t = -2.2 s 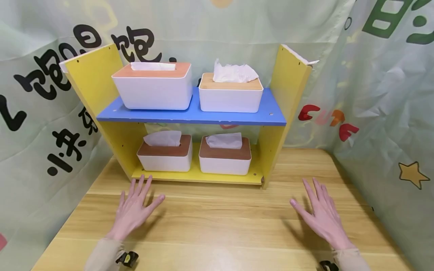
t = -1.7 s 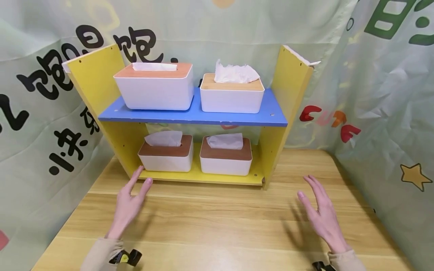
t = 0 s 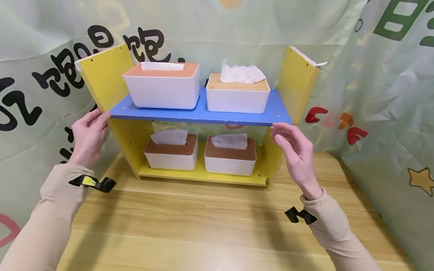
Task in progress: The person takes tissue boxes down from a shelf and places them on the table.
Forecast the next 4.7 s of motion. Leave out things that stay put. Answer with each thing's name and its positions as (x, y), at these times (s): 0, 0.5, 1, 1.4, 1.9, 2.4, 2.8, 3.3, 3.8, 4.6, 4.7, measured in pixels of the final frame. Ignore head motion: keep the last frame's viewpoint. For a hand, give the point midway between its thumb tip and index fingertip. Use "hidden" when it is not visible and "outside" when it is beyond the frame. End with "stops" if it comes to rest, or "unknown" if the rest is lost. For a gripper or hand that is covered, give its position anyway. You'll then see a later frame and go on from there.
right hand: (280, 132) (269, 112) (267, 85) (267, 69) (268, 64) (266, 65) (259, 69) (254, 86) (252, 87) (248, 84) (248, 84)

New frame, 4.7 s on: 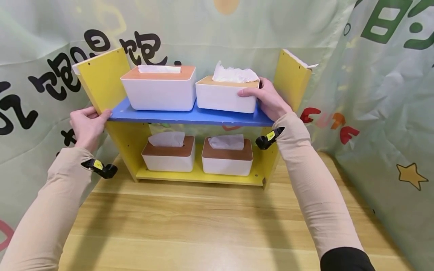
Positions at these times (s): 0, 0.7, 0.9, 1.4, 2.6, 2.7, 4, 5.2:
white tissue box with light bamboo lid: (227, 93) (227, 93) (227, 93) (228, 92) (234, 97) (235, 99) (245, 124) (263, 159)
right hand: (243, 85) (245, 83) (246, 83) (248, 81) (256, 85) (258, 87) (270, 114) (285, 154)

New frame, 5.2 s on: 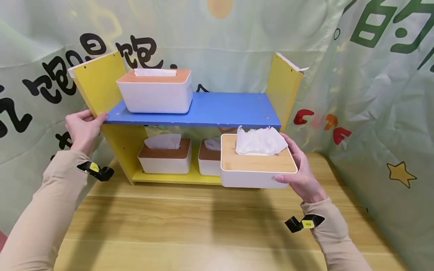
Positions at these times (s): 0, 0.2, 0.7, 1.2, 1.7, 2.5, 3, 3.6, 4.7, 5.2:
white tissue box with light bamboo lid: (258, 160) (260, 167) (264, 181) (271, 189) (283, 195) (302, 198) (301, 190) (296, 183) stops
right hand: (280, 154) (281, 161) (285, 176) (292, 184) (304, 190) (322, 193) (320, 185) (316, 180) stops

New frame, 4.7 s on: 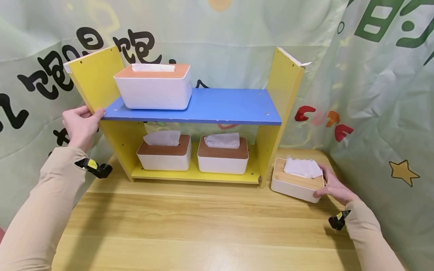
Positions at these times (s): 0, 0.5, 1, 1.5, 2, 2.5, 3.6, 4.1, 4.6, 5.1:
white tissue box with light bamboo lid: (298, 180) (296, 178) (297, 174) (297, 173) (297, 170) stops
right hand: (320, 179) (318, 180) (319, 177) (315, 176) (314, 174) (315, 173) (314, 173) (314, 174) (315, 172) (318, 169)

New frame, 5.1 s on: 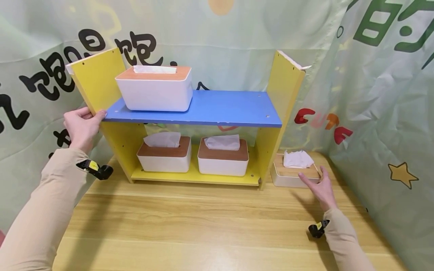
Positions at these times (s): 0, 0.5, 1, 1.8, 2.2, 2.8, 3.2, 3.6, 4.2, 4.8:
right hand: (317, 171) (321, 164) (322, 155) (313, 144) (308, 140) (285, 126) (265, 111) (245, 92) (213, 71) (197, 61)

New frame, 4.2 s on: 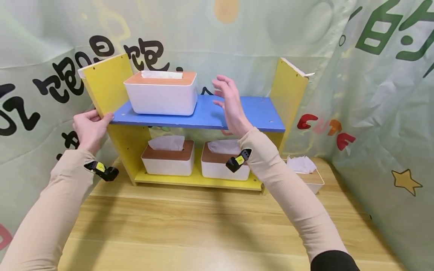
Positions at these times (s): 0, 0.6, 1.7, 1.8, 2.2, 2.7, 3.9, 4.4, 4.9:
right hand: (219, 77) (203, 66) (192, 82) (190, 81) (184, 82) (183, 83) (184, 81) stops

